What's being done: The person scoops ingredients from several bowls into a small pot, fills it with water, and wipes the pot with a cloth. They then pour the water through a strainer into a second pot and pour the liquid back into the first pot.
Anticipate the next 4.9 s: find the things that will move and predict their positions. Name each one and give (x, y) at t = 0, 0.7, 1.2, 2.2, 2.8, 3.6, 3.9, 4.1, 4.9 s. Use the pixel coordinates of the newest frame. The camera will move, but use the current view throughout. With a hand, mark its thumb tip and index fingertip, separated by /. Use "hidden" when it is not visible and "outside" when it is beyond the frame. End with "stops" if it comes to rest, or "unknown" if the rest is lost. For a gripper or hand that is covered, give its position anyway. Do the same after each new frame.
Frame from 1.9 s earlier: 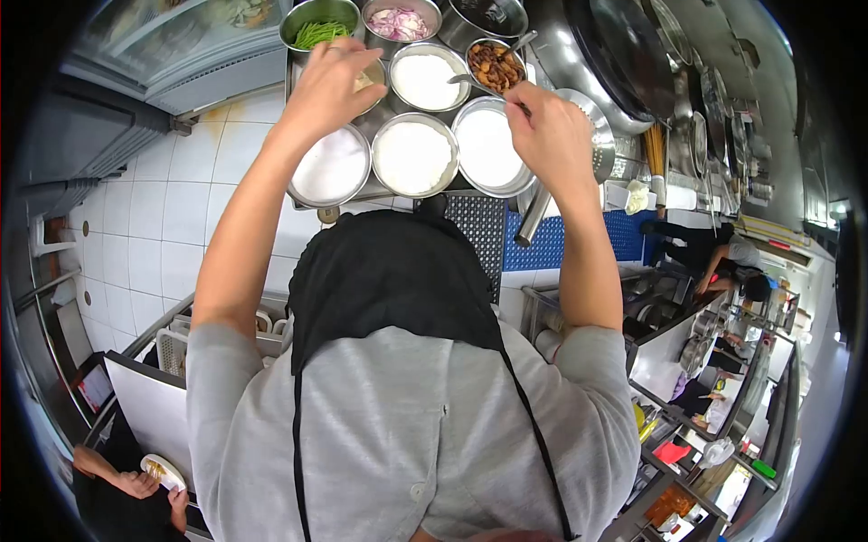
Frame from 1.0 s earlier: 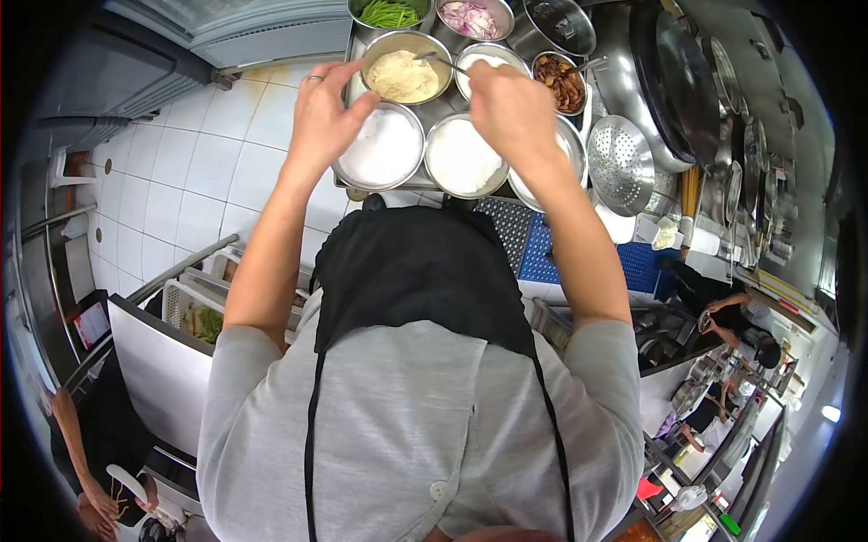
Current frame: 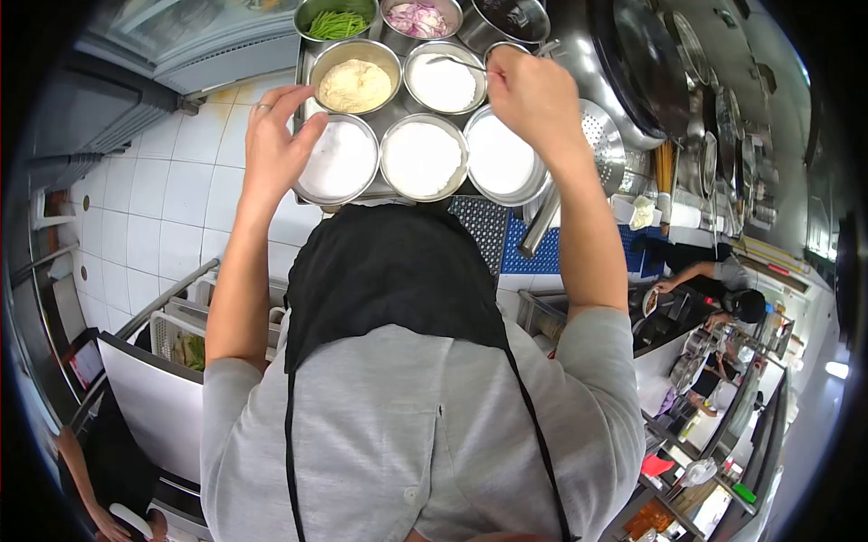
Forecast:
small metal spoon: (461, 62) (436, 76) (442, 97) hidden (492, 85) (485, 86) (460, 88) (472, 80) (489, 93)
left hand: (320, 115)/(312, 84) (415, 95)/(410, 53) (407, 95)/(410, 55) (406, 84)/(412, 51) (431, 89)/(422, 52) stops
right hand: (496, 73)/(497, 74) (481, 94)/(482, 94) (498, 109)/(494, 103) (497, 104)/(496, 102) (520, 113)/(520, 107) (520, 108)/(522, 109) (498, 105)/(498, 101) (501, 95)/(502, 90) (524, 94)/(525, 94)

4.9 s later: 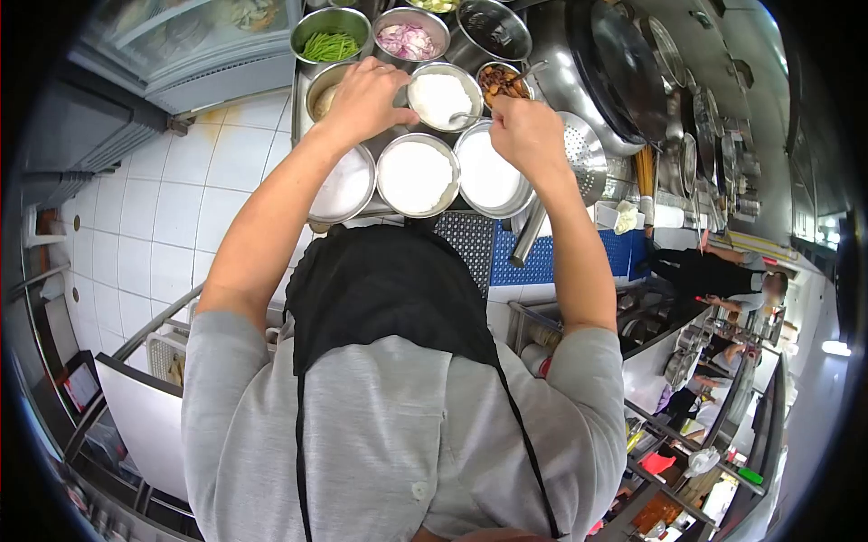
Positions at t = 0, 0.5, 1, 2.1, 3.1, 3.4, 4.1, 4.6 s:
small metal spoon: (472, 117) (459, 91) (449, 86) (438, 85) (438, 85) (438, 85) hidden hidden
left hand: (411, 116)/(407, 78) (411, 117)/(407, 80) (409, 120)/(406, 80) (456, 189)/(440, 210) (403, 262)/(399, 268) (409, 259)/(403, 269) (540, 259)/(533, 253) (600, 276)/(596, 268)
right hand: (506, 119)/(507, 118) (492, 100)/(491, 95) (450, 74)/(469, 54) (559, 238)/(546, 246) (513, 302)/(512, 305) (512, 327)/(504, 335) (553, 328)/(548, 329) (574, 328)/(567, 330)

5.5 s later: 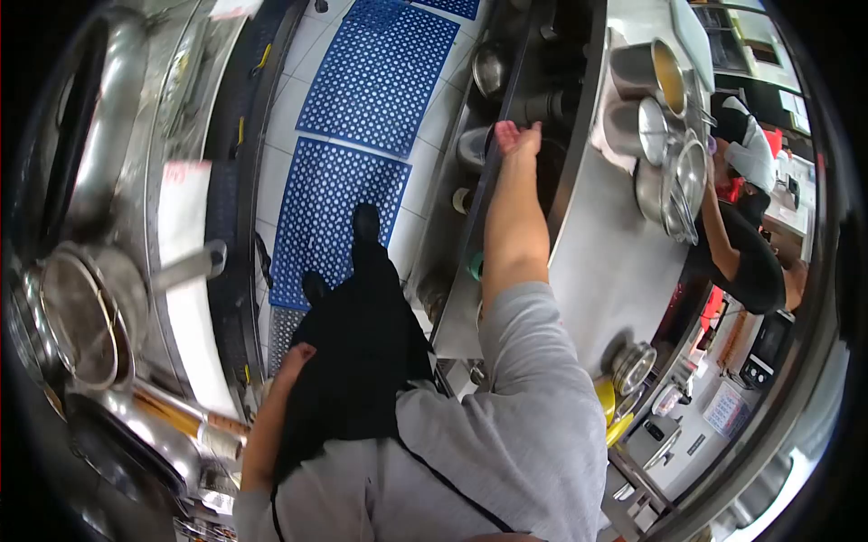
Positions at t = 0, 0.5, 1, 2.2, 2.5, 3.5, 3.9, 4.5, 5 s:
small steel pot: (545, 108) (565, 102) (431, 236) (548, 463) (561, 474) (577, 434) (597, 458) (571, 453) (540, 417)
nested steel pots: hidden hidden (371, 225) (511, 469) (520, 463) (525, 453) (533, 455) (517, 438) (457, 277)
left hand: (313, 355)/(312, 352) (319, 346)/(315, 342) (368, 316)/(340, 258) (503, 457)/(551, 426) (505, 456)/(559, 432) (487, 457)/(496, 455) (493, 456)/(504, 456) (454, 444)/(463, 449) (438, 289)/(425, 275)
right hand: (542, 121)/(519, 124) (553, 111)/(549, 109) (452, 274)/(458, 241) (524, 467)/(565, 449) (546, 484)/(580, 464) (553, 432)/(561, 434) (569, 450)/(577, 457) (536, 450)/(549, 458) (519, 436)/(532, 437)

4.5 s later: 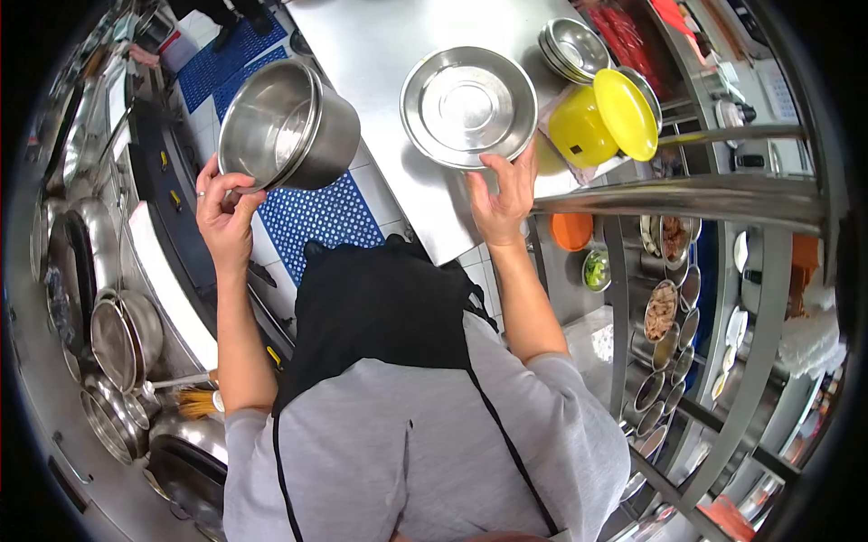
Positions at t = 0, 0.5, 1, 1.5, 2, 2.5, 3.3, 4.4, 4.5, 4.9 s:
small steel pot: (469, 107) (393, 120) (337, 87) (344, 76) (312, 146) (320, 292) (362, 359) (350, 315) (349, 322) (354, 349)
nested steel pots: (287, 127) (229, 115) (258, 39) hidden hidden hidden hidden hidden hidden hidden
pale yellow cloth: hidden hidden hidden hidden hidden hidden hidden hidden (465, 248) (351, 374)
left hand: (259, 191)/(248, 179) (240, 133)/(228, 135) (272, 47)/(262, 49) (310, 32)/(305, 25) (258, 162)/(281, 150) (311, 329)/(301, 299) (341, 383)/(348, 354) (359, 333)/(349, 327) (358, 341)/(340, 338) (342, 372)/(314, 362)
right hand: (473, 169)/(486, 156) (423, 168)/(429, 152) (336, 110)/(349, 93) (330, 100)/(344, 81) (333, 187)/(334, 167) (370, 314)/(359, 295) (431, 359)/(438, 352) (489, 212)/(492, 206) (472, 239)/(473, 238) (368, 386)/(358, 379)

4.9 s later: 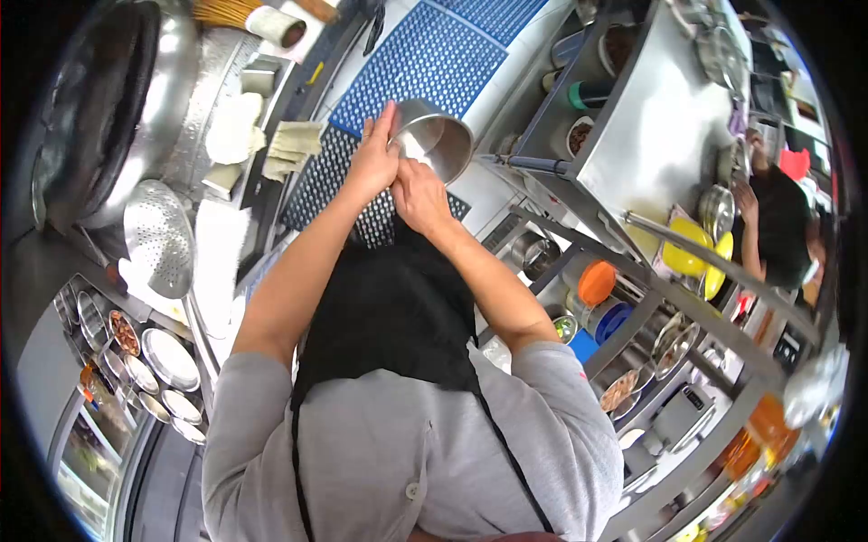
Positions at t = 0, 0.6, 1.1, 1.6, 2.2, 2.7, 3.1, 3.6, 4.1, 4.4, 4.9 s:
small steel pot: (431, 142) (374, 107) (453, 16) (394, 61) (377, 105) (427, 135) (420, 146) (433, 140) (435, 150) (424, 141) (422, 126)
pale yellow cloth: (401, 152) (357, 171) (368, 103) (344, 153) (364, 171) (358, 58) (398, 54) (398, 58) (420, 56) (499, 46) (491, 106)
left hand: (390, 142)/(383, 106) (348, 89)/(339, 42) (396, 22)/outside (345, 32)/outside (329, 92)/(349, 68) (361, 128)/(387, 70) (361, 148)/(383, 101) (371, 147)/(387, 94) (377, 153)/(402, 85) (359, 146)/(380, 76) (362, 130)/(371, 55)
right hand: (396, 180)/(400, 164) (378, 176)/(354, 160) (388, 97)/(375, 74) (388, 167)/(364, 148) (374, 181)/(351, 152) (409, 71)/(378, 37) (437, 70)/(394, 43) (440, 84)/(409, 58) (450, 89)/(428, 72) (506, 61)/(485, 33) (500, 98)/(506, 66)

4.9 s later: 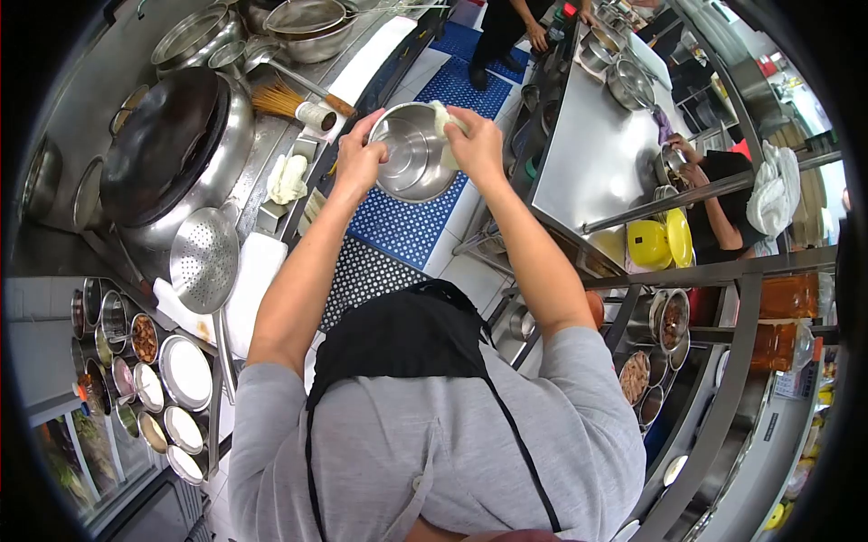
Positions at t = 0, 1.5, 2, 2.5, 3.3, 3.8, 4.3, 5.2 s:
small steel pot: (414, 152) (396, 152) (411, 162) (380, 164) (244, 180) (241, 233) (230, 243) (179, 281)
pale yellow cloth: (448, 133) (485, 111) (432, 150) (384, 189) (234, 216) (240, 218) (273, 148) (367, 230)
left hand: (382, 152)/(385, 116) (361, 122)/(361, 114) (385, 125)/(387, 118) (363, 135)/(359, 125) (210, 187)/(206, 168) (204, 234)/(199, 220) (203, 260)/(207, 254) (181, 302)/(184, 306)
right hand: (450, 126)/(451, 112) (486, 113)/(481, 98) (419, 166)/(419, 161) (383, 218)/(380, 202) (253, 244)/(247, 236) (264, 239)/(257, 243) (273, 137)/(259, 130) (367, 216)/(359, 219)

